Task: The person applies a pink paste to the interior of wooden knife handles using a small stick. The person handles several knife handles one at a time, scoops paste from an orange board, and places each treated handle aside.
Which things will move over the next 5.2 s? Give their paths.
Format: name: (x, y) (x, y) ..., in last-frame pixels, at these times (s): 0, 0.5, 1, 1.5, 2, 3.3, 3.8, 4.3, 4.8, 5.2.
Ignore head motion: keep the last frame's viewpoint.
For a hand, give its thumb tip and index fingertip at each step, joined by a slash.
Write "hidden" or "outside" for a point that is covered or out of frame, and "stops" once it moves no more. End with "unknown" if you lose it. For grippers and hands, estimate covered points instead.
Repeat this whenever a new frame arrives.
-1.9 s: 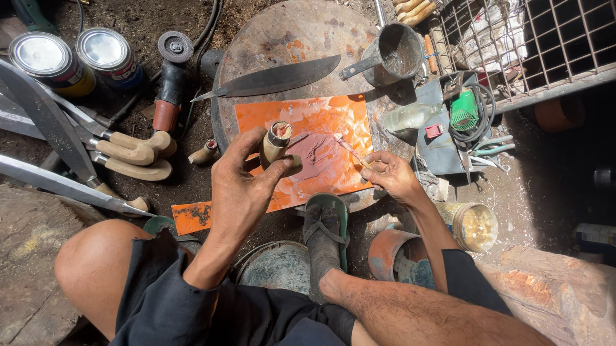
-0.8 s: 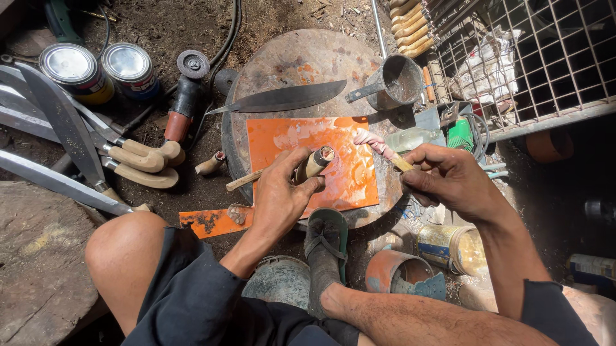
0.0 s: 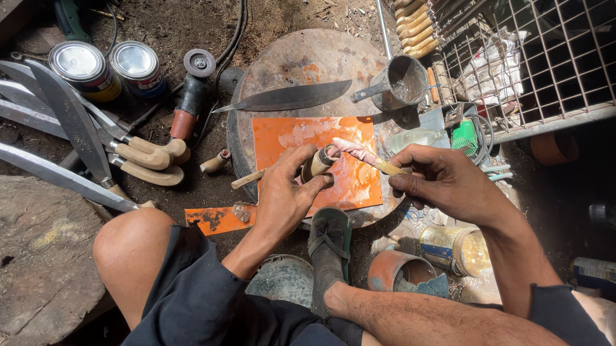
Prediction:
small paste applicator stick: (373, 160) (375, 160) (375, 164) (374, 162) (373, 162) (380, 161) (378, 154) (377, 155) (372, 165) (374, 175)
left hand: (331, 182)/(319, 153) (331, 182)/(318, 152) (331, 181)/(319, 154) (332, 182)/(320, 153) (333, 182)/(322, 155) (331, 184)/(321, 154) (332, 186)/(321, 157) (333, 186)/(322, 156) (336, 186)/(326, 156) (338, 189)/(330, 162)
right hand: (393, 183)/(386, 178) (400, 180)/(391, 172) (397, 188)/(391, 179) (393, 184)/(390, 173) (389, 185)/(386, 168) (406, 183)/(406, 162) (426, 169)/(418, 146) (427, 170)/(418, 147) (399, 188)/(400, 168) (401, 197)/(401, 176)

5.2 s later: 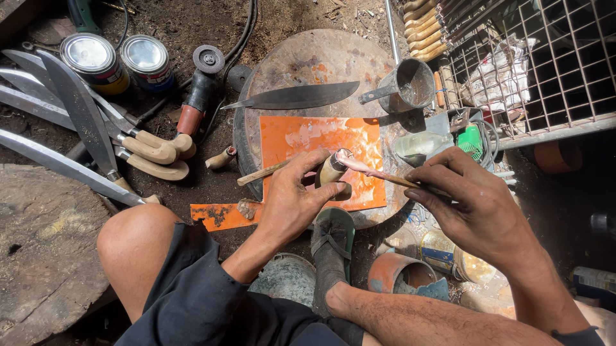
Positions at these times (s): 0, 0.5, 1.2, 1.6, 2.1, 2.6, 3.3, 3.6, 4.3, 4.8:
wooden knife handle with metal collar: (331, 168) (333, 168) (330, 167) (330, 168) (321, 169) (230, 130) (213, 124) (221, 135) stops
small paste applicator stick: (381, 175) (377, 164) (382, 175) (383, 170) (373, 177) (352, 163) (376, 172) (375, 173) (357, 182) (349, 182)
left hand: (344, 188)/(336, 161) (343, 189)/(334, 160) (339, 186)/(329, 155) (338, 187)/(329, 156) (327, 188)/(319, 154) (250, 144)/(229, 112) (218, 131)/(213, 109) (219, 144)/(230, 125) (217, 143)/(227, 122) (158, 120)/(167, 118)
right hand: (408, 198)/(409, 177) (404, 188)/(401, 177) (409, 205)/(410, 192) (413, 196)/(403, 186) (400, 189)/(389, 182) (362, 182)/(365, 173) (385, 190)/(386, 182) (385, 191)/(388, 184) (368, 197)/(370, 188) (354, 195)/(363, 185)

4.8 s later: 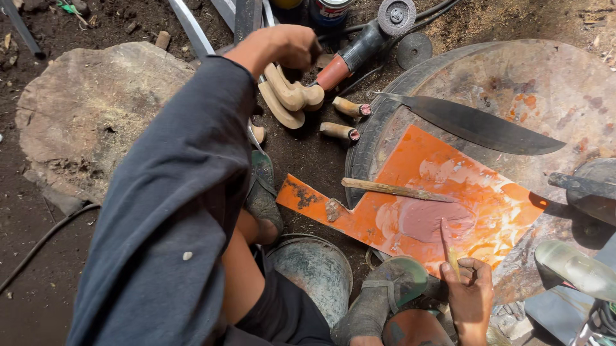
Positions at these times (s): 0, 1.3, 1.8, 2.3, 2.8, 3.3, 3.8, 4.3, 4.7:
small paste applicator stick: (449, 248) (440, 239) (439, 248) (438, 254) stops
long narrow steel blade: (197, 38) (187, 44) outside (498, 100) (484, 111) (489, 114) (479, 128) (482, 121) (479, 134)
left hand: (301, 65)/(310, 64) (210, 76)/(211, 91) outside (429, 80)/(419, 64) (403, 111)/(392, 96) (414, 82)/(402, 73) (410, 94)/(403, 86) (412, 83)/(403, 83) (409, 104)/(398, 93)
right hand: (446, 266)/(463, 262) (437, 256)/(450, 251) (435, 264)/(450, 259) (435, 271)/(449, 266) stops

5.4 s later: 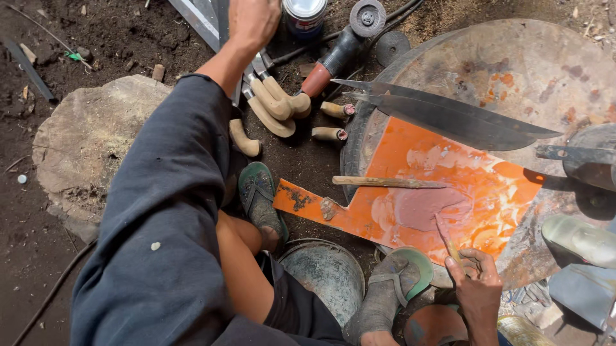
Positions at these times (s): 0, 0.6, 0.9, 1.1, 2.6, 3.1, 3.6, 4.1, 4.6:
small paste applicator stick: (448, 240) (465, 239) (469, 243) (482, 243) hidden (448, 245) stops
wide dark steel blade: (225, 24) (242, 43) (241, 62) (207, 39) hidden (95, 188) (66, 199) (59, 194) (54, 183)
curved wooden knife handle with metal collar: (243, 140) (269, 141) (285, 136) (275, 133) (392, 332) (356, 309) outside outside outside
right hand: (449, 259)/(463, 252) (459, 263)/(475, 258) (460, 259)/(477, 255) (482, 253)/(498, 249) (359, 313)/(378, 276) (383, 286)/(397, 245) outside (80, 195)/(45, 190) (110, 185)/(95, 175)

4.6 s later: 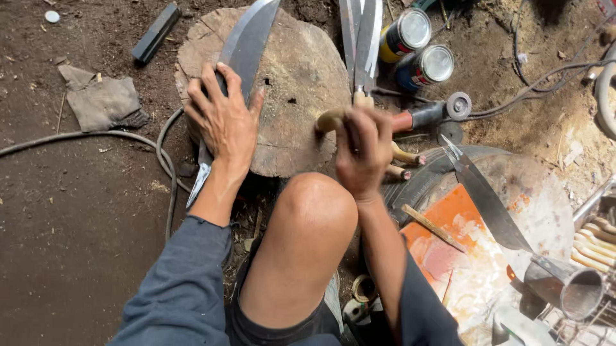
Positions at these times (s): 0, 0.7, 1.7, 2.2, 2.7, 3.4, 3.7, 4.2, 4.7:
wide dark steel blade: (239, 67) (243, 124) stops
curved wooden knife handle with metal collar: (335, 120) (464, 190) (434, 229) (453, 260) (449, 301) (463, 336) (457, 335) (451, 334) (457, 330)
left hand: (263, 94)/(224, 71) (403, 203)/(415, 162) (439, 227)/(449, 191) (472, 252)/(474, 230) (480, 291)/(473, 279) (492, 322)/(491, 310) (486, 323)/(487, 308) (484, 323)/(480, 307) (490, 316)/(486, 305)
right hand: (353, 116)/(365, 106) (496, 210)/(504, 178) (401, 271)/(423, 241) outside/(495, 334) (418, 319)/(432, 301) outside/(507, 342) outside/(506, 339) outside/(500, 342) outside/(517, 335)

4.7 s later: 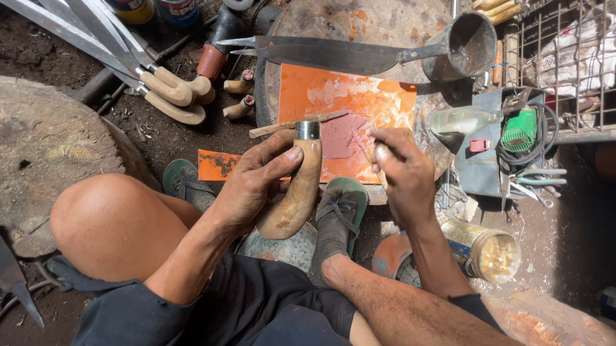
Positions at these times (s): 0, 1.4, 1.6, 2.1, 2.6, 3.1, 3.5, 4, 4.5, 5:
small paste applicator stick: (372, 161) (372, 161) (372, 161) (372, 161) (372, 161) (372, 161) (372, 161) (372, 161) (370, 146) (373, 141)
curved wooden knife handle with metal collar: (299, 185) (296, 178) (296, 175) (301, 167) (306, 164) (259, 109) (283, 112) (279, 88) (290, 112) (269, 104)
long wooden mixing stick: (296, 123) (296, 123) (296, 123) (296, 123) (296, 123) (296, 123) (313, 81) (320, 86) (315, 78) (315, 78)
left hand: (298, 148)/(316, 136) (295, 145)/(308, 135) (294, 142)/(307, 129) (299, 153)/(302, 126) (308, 160)/(304, 121) (257, 127)/(255, 98) (276, 122)/(277, 100) (289, 110)/(286, 86) (302, 126)/(303, 96) (283, 126)/(287, 99)
right hand: (375, 149)/(368, 129) (379, 146)/(376, 133) (381, 154)/(375, 138) (371, 145)/(369, 126) (346, 179)/(360, 138) (375, 169)/(376, 154) (414, 215)/(417, 206) (378, 181)/(388, 168) (372, 174)/(381, 162) (386, 168)/(385, 151)

